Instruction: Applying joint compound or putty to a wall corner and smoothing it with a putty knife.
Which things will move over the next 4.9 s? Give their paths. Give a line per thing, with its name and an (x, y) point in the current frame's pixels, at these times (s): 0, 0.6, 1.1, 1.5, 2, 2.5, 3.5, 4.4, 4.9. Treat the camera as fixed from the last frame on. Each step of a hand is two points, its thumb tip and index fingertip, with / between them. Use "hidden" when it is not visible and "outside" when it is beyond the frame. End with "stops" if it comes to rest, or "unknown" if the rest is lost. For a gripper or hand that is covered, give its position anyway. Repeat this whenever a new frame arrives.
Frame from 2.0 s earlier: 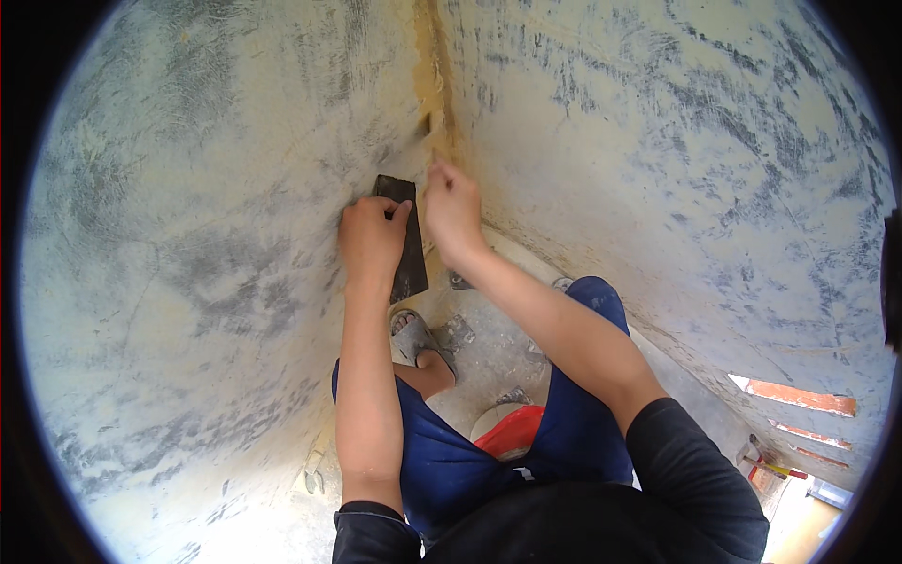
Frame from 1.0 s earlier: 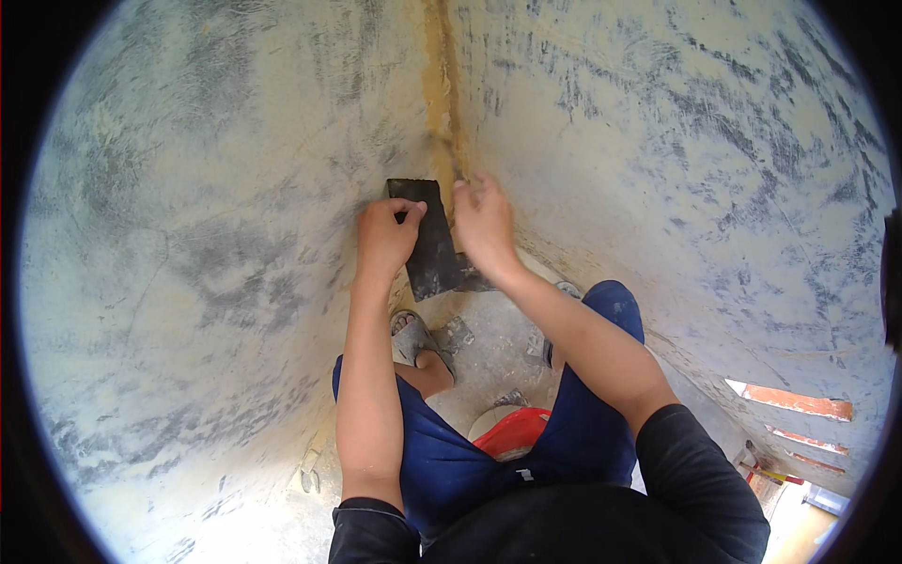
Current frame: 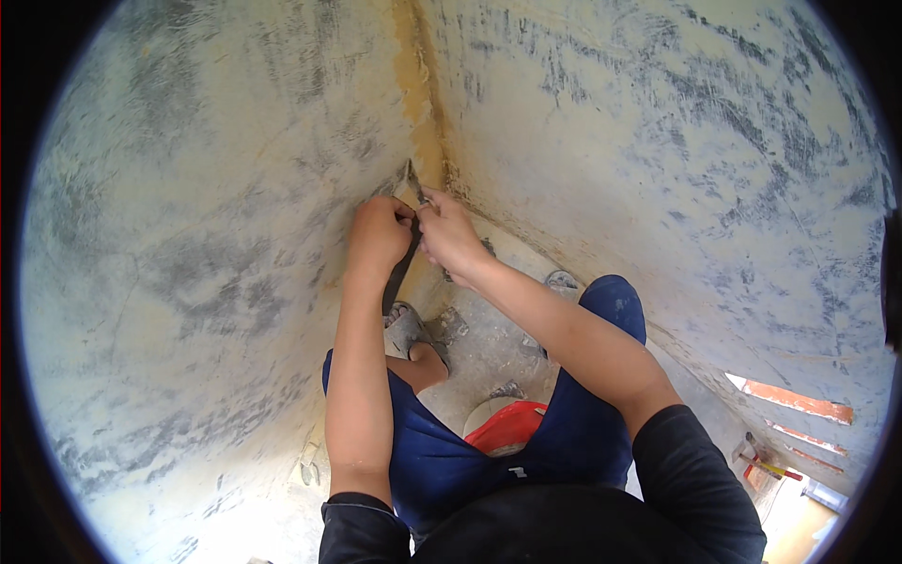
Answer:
black rectangular scraper plate: (403, 259) (384, 267) stops
narrow putty knife with wooden handle: (420, 193) (410, 195) (417, 190) (418, 189) (414, 192) (423, 182) (417, 184) (418, 182) (428, 174)
left hand: (405, 222)/(406, 214) (378, 227)/(386, 213) stops
right hand: (420, 207)/(420, 191) (407, 207)/(409, 192) (413, 199)/(415, 185) (413, 194)/(418, 176) (410, 201)/(414, 184) (415, 190)/(417, 178) (413, 196)/(413, 182) (416, 189)/(415, 173) (424, 177)/(426, 162)

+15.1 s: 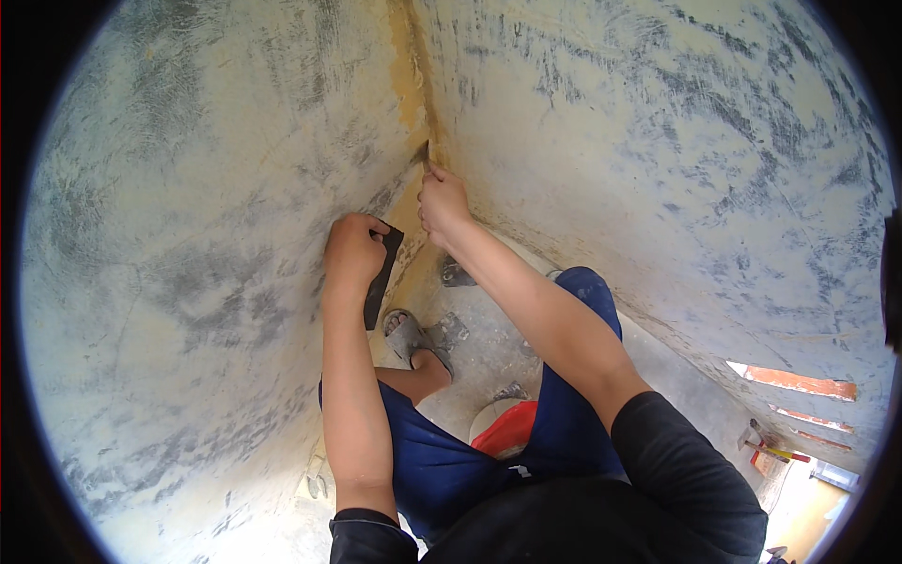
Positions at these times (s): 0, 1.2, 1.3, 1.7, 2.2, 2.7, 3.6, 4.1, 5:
narrow putty knife with wooden handle: (428, 169) (412, 179) (414, 178) (410, 184) (415, 179) stops
right hand: (425, 176)/(428, 162) (415, 186)/(417, 164) (416, 196)/(415, 175) (411, 195)/(411, 177) (410, 191)/(408, 176) (413, 190)/(410, 173) (415, 184)/(414, 169) (411, 194)/(411, 175) (414, 186)/(415, 167)

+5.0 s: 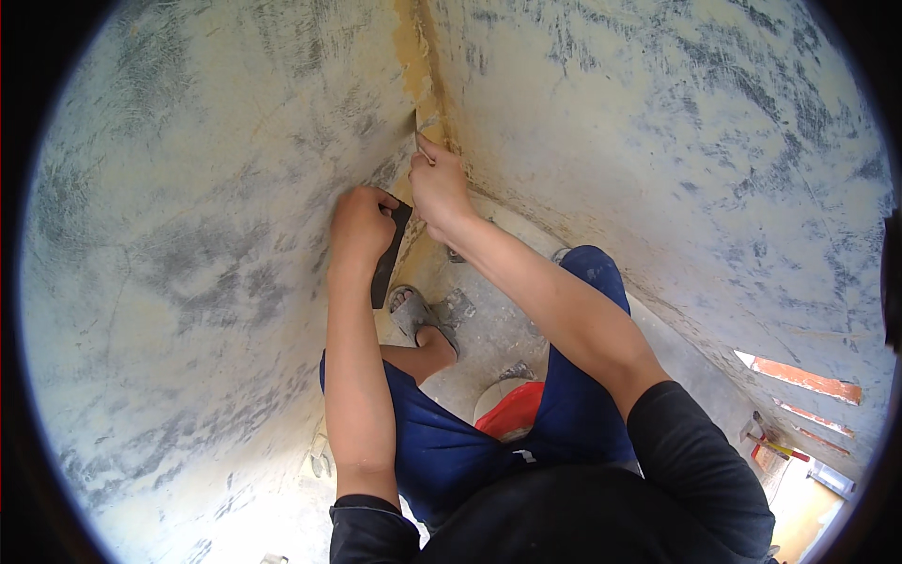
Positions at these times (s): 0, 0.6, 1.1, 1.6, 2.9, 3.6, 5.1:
black rectangular scraper plate: (390, 252) (392, 254) (388, 252) (391, 252) (406, 238) (498, 202) (491, 159)
narrow putty knife with wooden handle: (420, 148) (421, 149) (424, 149) (421, 149) (441, 152) (482, 102) (488, 85)
left hand: (381, 212)/(390, 202) (384, 215)/(391, 203) (382, 215)/(389, 202) (383, 213)/(389, 200) (395, 196)/(398, 180) (480, 137)/(449, 82) (474, 104)/(456, 61)
right hand: (418, 156)/(419, 138) (421, 157)/(420, 138) (423, 157)/(421, 140) (419, 155)/(420, 137) (444, 157)/(438, 162) (490, 113)/(490, 90) (503, 103)/(497, 79)

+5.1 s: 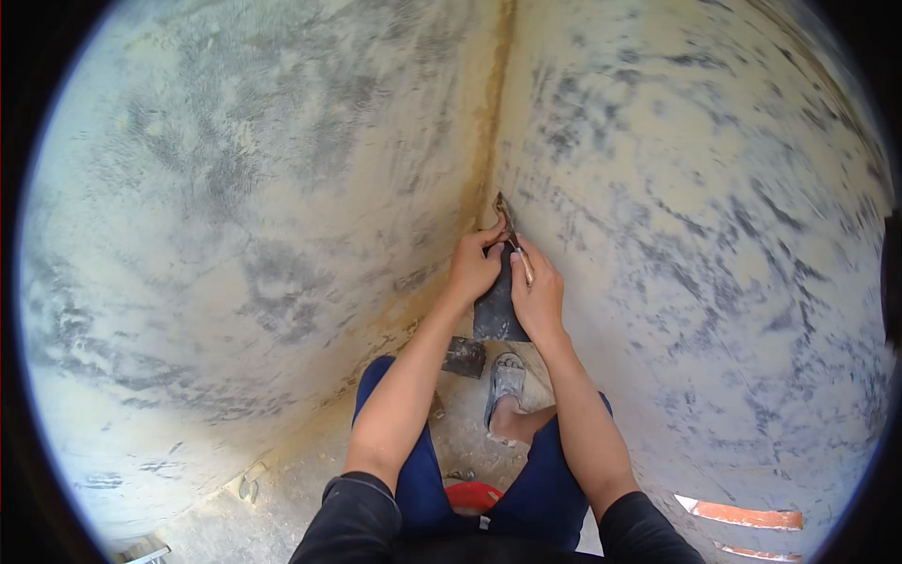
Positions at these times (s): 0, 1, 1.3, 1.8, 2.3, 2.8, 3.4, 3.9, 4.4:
black rectangular scraper plate: (499, 293) (442, 339) (458, 343) (442, 350) (429, 359) (428, 369) (429, 370) (436, 353) (434, 376)
narrow putty knife with wooden handle: (514, 240) (471, 265) (470, 274) (452, 272) (437, 276) (434, 272) (438, 268) (451, 253) (437, 270)
left hand: (501, 248)/(499, 211) (451, 288)/(458, 273) (456, 296)/(455, 278) (449, 316)/(441, 277) (431, 321)/(421, 293) (425, 324)/(419, 298) (427, 317)/(422, 297) (434, 299)/(431, 279) (429, 314)/(425, 295)
right hand: (520, 256)/(522, 237) (463, 261)/(473, 243) (463, 265)/(474, 243) (451, 251)/(465, 229) (436, 269)/(453, 239) (434, 268)/(449, 239) (437, 259)/(453, 230) (454, 247)/(471, 220) (444, 261)/(458, 227)

